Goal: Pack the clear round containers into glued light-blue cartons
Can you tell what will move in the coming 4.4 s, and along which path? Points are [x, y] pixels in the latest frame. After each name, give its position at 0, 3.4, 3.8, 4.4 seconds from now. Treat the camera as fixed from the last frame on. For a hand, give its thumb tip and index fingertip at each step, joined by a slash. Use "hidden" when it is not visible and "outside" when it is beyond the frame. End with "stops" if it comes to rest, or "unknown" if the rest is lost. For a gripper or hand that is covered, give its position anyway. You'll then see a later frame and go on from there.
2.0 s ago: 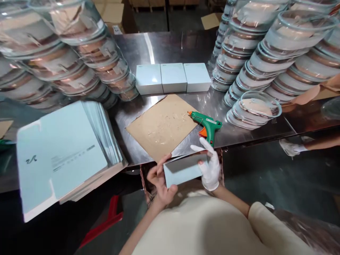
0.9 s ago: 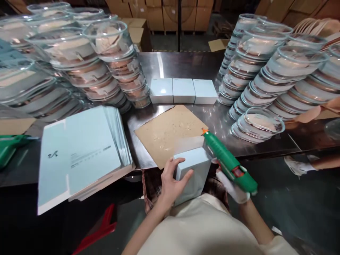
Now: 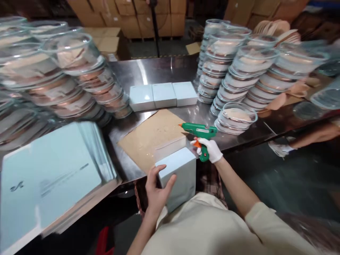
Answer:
light-blue carton: [177, 176] hidden [185, 155] [178, 153]
clear round container: [238, 115] [235, 136] [267, 114] hidden
right hand: [196, 138]/[194, 143] [230, 147]/[232, 135] [247, 128]/[227, 111] [206, 150]/[205, 131]

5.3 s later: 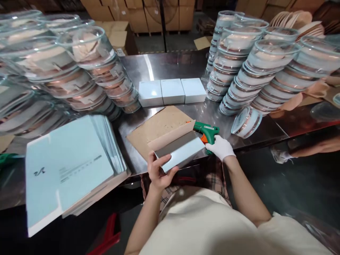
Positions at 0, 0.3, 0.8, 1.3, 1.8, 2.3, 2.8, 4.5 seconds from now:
green hot glue gun: [207, 132] [215, 123] [204, 165] [216, 144] [204, 130] stops
light-blue carton: [178, 149] [178, 171] [187, 171] [182, 170] [186, 170] [185, 176] [184, 174] [144, 83]
left hand: [175, 170]/[167, 161] [169, 170]/[166, 164] [183, 163]/[181, 159] [176, 166]/[172, 162] [175, 168]/[172, 164] [170, 167]/[168, 160] [166, 165]/[168, 164] unknown
right hand: [207, 144]/[212, 143] [210, 138]/[214, 136] [201, 173]/[203, 172] [209, 153]/[211, 154] [198, 141]/[197, 136] [193, 166]/[185, 157] [194, 159]/[191, 151] [185, 146]/[182, 128]

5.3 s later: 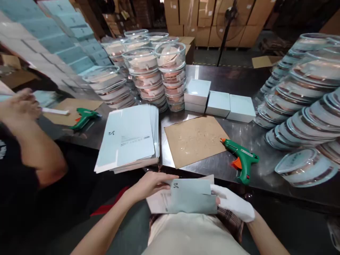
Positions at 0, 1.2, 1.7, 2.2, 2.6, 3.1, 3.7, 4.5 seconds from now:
green hot glue gun: [242, 156] [242, 156] [242, 156] [242, 156] [269, 166] [234, 188] [241, 159] [243, 159]
light-blue carton: [186, 196] [210, 182] [216, 187] [199, 182] [210, 186] [213, 190] [208, 187] [212, 200]
right hand: [213, 201]/[198, 195] [227, 203]/[220, 172] [231, 182]/[240, 172] [241, 164]/[246, 169] [244, 175]/[242, 174] [228, 193]/[230, 192] [242, 160]/[243, 167] [218, 191]/[210, 181]

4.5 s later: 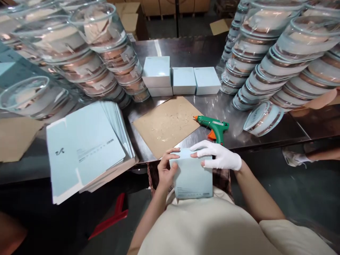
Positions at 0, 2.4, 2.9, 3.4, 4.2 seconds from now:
light-blue carton: [192, 174] hidden [186, 141] [179, 149] [183, 159]
clear round container: [263, 118] [251, 116] [184, 145] hidden hidden
right hand: [199, 163]/[190, 157] [274, 104]/[255, 63] [212, 159]/[212, 122] [198, 143]/[198, 134] [216, 135]/[219, 137]

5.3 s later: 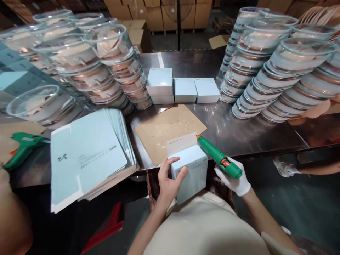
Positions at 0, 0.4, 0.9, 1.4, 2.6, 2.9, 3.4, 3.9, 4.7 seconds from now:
green hot glue gun: [219, 157] [211, 133] [209, 132] [209, 132] [209, 132] [209, 132] [215, 139] [211, 142] [209, 139]
light-blue carton: [188, 170] [186, 174] [191, 179] [189, 180] [188, 80] [188, 83] stops
left hand: [183, 167]/[178, 160] [176, 167]/[171, 161] [175, 167]/[167, 157] [175, 167]/[177, 166] [160, 157]/[160, 149] [160, 157]/[159, 149] [164, 149]/[154, 143] [167, 156]/[158, 146] [168, 154]/[161, 141]
right hand: [215, 168]/[219, 167] [212, 132]/[210, 141] [204, 150]/[194, 147] [198, 169]/[190, 162] [191, 72]/[194, 73] [202, 83]/[204, 80] [211, 145]/[215, 144] [210, 148]/[212, 146] [221, 111]/[221, 103]

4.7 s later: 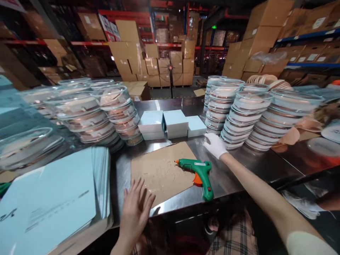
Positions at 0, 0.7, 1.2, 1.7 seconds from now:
left hand: [150, 196]/[143, 179] [171, 132]/[175, 121] [171, 131]/[176, 121] [187, 126]/[183, 109]
right hand: [205, 142]/[205, 135] [195, 133]/[194, 126] [194, 133]/[192, 126] [223, 109]/[229, 100]

